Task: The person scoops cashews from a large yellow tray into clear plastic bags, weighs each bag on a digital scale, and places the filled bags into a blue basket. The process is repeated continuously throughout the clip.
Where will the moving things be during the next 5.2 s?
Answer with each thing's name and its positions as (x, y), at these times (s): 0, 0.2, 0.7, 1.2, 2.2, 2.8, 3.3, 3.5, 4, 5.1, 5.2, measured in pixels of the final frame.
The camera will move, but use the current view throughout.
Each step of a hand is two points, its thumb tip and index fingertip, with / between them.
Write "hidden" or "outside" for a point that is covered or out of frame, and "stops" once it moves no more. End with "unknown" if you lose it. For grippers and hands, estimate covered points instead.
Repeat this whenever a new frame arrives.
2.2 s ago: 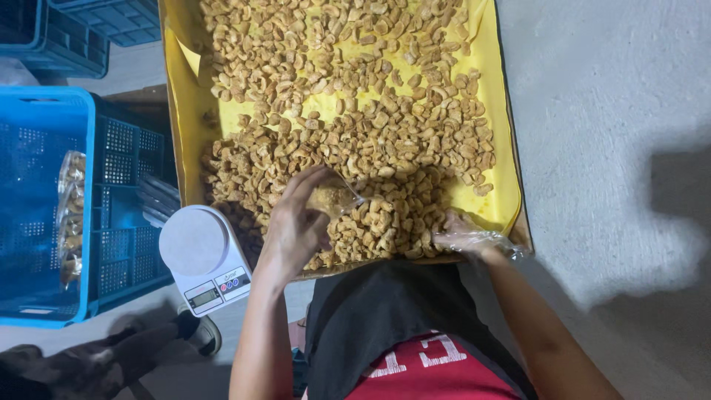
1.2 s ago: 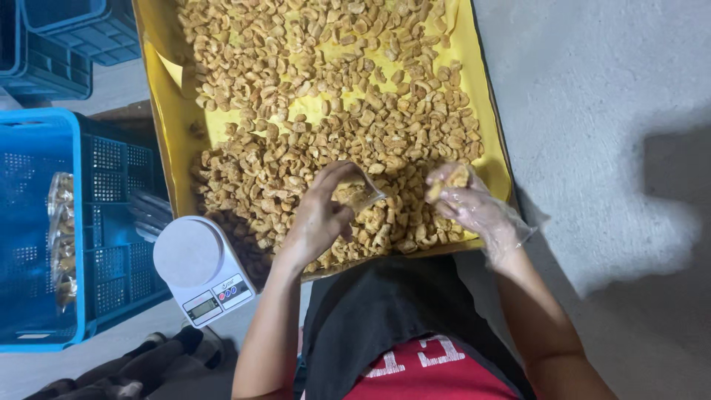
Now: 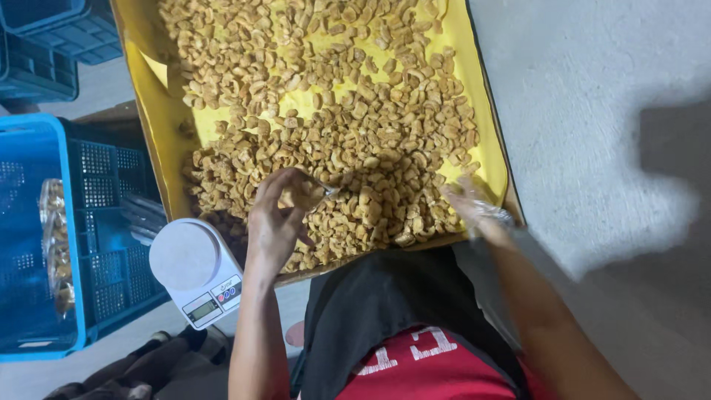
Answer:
clear plastic pouch: (309, 194) (318, 198) (325, 211) (345, 196) (307, 207) (301, 193) (258, 210) (201, 240) (102, 288) (124, 269) (123, 254)
left hand: (301, 213)/(300, 175) (302, 221)/(305, 179) (307, 235)/(312, 191) (334, 221)/(331, 178) (299, 213)/(300, 175) (297, 207)/(292, 174) (253, 229)/(247, 190) (197, 259)/(184, 224) (66, 309)/(47, 285) (116, 293)/(93, 287) (102, 269)/(87, 265)
right hand: (444, 202)/(448, 189) (420, 203)/(421, 190) (425, 201)/(431, 187) (424, 156)/(421, 142) (434, 230)/(438, 210) (368, 195)/(358, 178) (300, 166)/(291, 146) (297, 184)/(293, 169) (296, 198)/(292, 184) (322, 198)/(323, 184) (317, 200)/(318, 188)

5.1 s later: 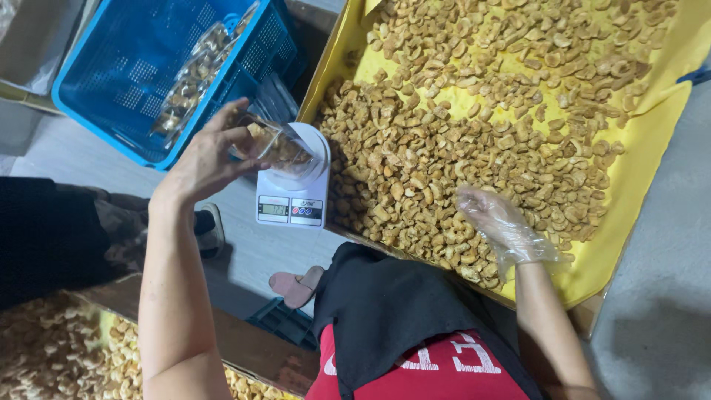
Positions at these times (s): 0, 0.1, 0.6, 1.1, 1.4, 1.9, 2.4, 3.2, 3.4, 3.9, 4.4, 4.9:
clear plastic pouch: (282, 148) (291, 136) (463, 71) (552, 112) (554, 109) (546, 110) (502, 155) (486, 251) (476, 248) (484, 255) (470, 247) (460, 234)
left hand: (266, 163)/(251, 145) (271, 136)/(261, 125) (432, 6)/(411, 16) (642, 64)/(588, 48) (625, 99)/(569, 65) (577, 63)/(550, 66) (519, 99)/(498, 92) (513, 187)/(516, 168) (528, 189)/(516, 183) (501, 208)/(490, 194) (451, 181)/(427, 170) (474, 170)/(468, 175)
right hand: (456, 204)/(458, 192) (455, 204)/(453, 192) (491, 164)/(480, 158) (539, 185)/(523, 159) (536, 182)/(520, 161) (526, 190)/(515, 174) (559, 212)/(518, 208) (542, 196)/(534, 182) (530, 192)/(523, 185) (538, 201)/(533, 212) (536, 194)/(527, 204) (514, 173)/(506, 156)

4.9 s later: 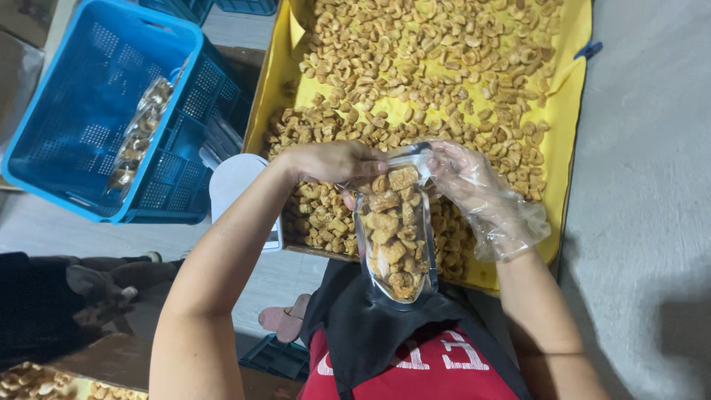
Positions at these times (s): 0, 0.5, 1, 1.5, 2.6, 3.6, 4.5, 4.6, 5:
clear plastic pouch: (396, 228) (296, 139) (81, 21) (180, 77) (186, 70) hidden hidden hidden hidden
clear plastic pouch: hidden hidden hidden hidden (234, 179) (444, 142) (434, 133) (436, 145) (443, 130)
left hand: (387, 166)/(392, 173) (262, 120)/(291, 103) (39, 15)/outside (165, 76)/(164, 60) (235, 183)/(236, 182) (443, 176)/(442, 176) (421, 160)/(435, 149) (418, 166)/(436, 143) (414, 164)/(414, 123)
right hand: (422, 162)/(418, 149) (392, 154)/(386, 134) (329, 144)/(324, 128) (180, 51)/(179, 51) (329, 149)/(327, 144) (449, 166)/(446, 163) (445, 156)/(440, 152) (452, 147)/(446, 141) (444, 150)/(442, 137)

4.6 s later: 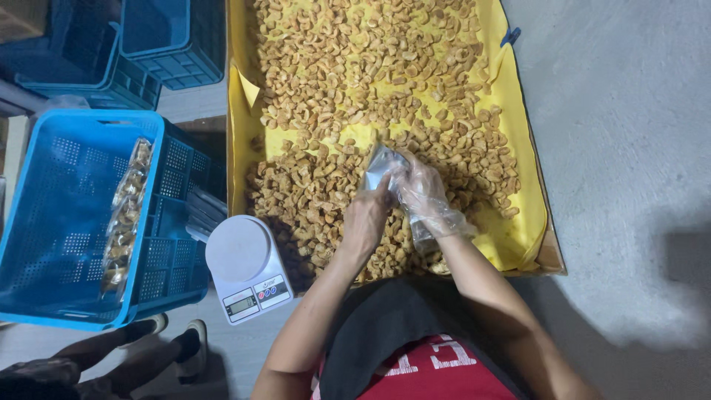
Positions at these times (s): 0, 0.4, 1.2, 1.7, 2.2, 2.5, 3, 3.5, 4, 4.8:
clear plastic pouch: (383, 169) (383, 155) (390, 171) (383, 170) (391, 183) (406, 176) (396, 156) (355, 176) (357, 176) (358, 204)
left hand: (374, 191)/(382, 167) (369, 191)/(357, 156) (332, 168)/(325, 155) (336, 167)/(324, 160) (328, 167)/(337, 175) (336, 166)/(343, 170) (374, 170)/(393, 157) (321, 191)/(340, 159) (325, 191)/(339, 159) (327, 218)/(337, 181)
right hand: (396, 166)/(391, 162) (388, 174)/(383, 162) (430, 183)/(423, 180) (422, 187)/(419, 189) (438, 194)/(442, 204) (462, 181)/(453, 172) (402, 174)/(392, 152) (411, 249)/(413, 230) (464, 228)/(463, 214) (483, 197)/(476, 207)

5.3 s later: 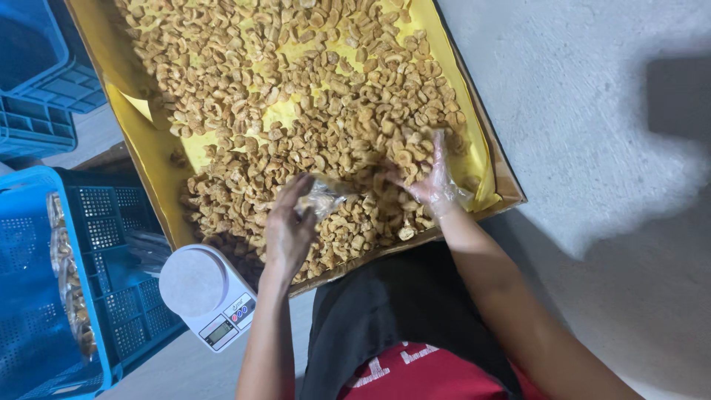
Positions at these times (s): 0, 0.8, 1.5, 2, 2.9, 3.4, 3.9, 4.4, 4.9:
clear plastic pouch: (323, 198) (368, 164) (352, 163) (323, 181) (326, 194) (376, 165) (352, 184) (295, 203) (314, 197)
left hand: (309, 212)/(312, 177) (372, 185)/(350, 141) (331, 180)/(323, 147) (307, 199)/(308, 159) (321, 222)/(311, 171) (374, 180)/(354, 137) (342, 184)/(343, 149) (281, 225)/(286, 181) (303, 220)/(303, 175)
right hand: (440, 129)/(400, 131) (380, 102)/(376, 82) (385, 117)/(373, 98) (463, 143)/(461, 146) (419, 113)/(395, 121) (410, 85)/(393, 87) (441, 123)/(440, 96) (426, 192)/(430, 178) (436, 158)/(414, 149)

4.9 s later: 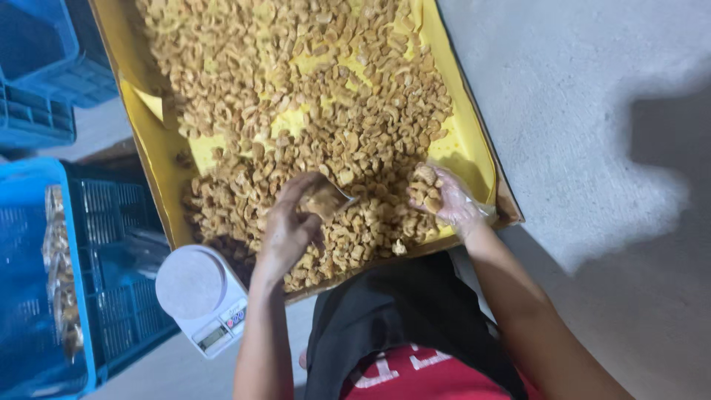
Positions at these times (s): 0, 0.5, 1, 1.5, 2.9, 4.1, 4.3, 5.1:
clear plastic pouch: (327, 200) (371, 177) (336, 173) (302, 196) (316, 216) (121, 310) (106, 317) (127, 280)
left hand: (314, 221)/(318, 178) (370, 192)/(357, 151) (326, 192)/(327, 157) (285, 207)/(280, 172) (296, 224)/(302, 192) (70, 341)/(52, 324) (26, 348)/(31, 347) (102, 286)/(95, 286)
right hand: (444, 173)/(423, 162) (419, 103)/(385, 104) (345, 141)/(342, 113) (392, 158)/(394, 138) (379, 165)/(369, 138) (321, 186)/(314, 170) (322, 186)/(314, 170) (303, 220)/(303, 206)

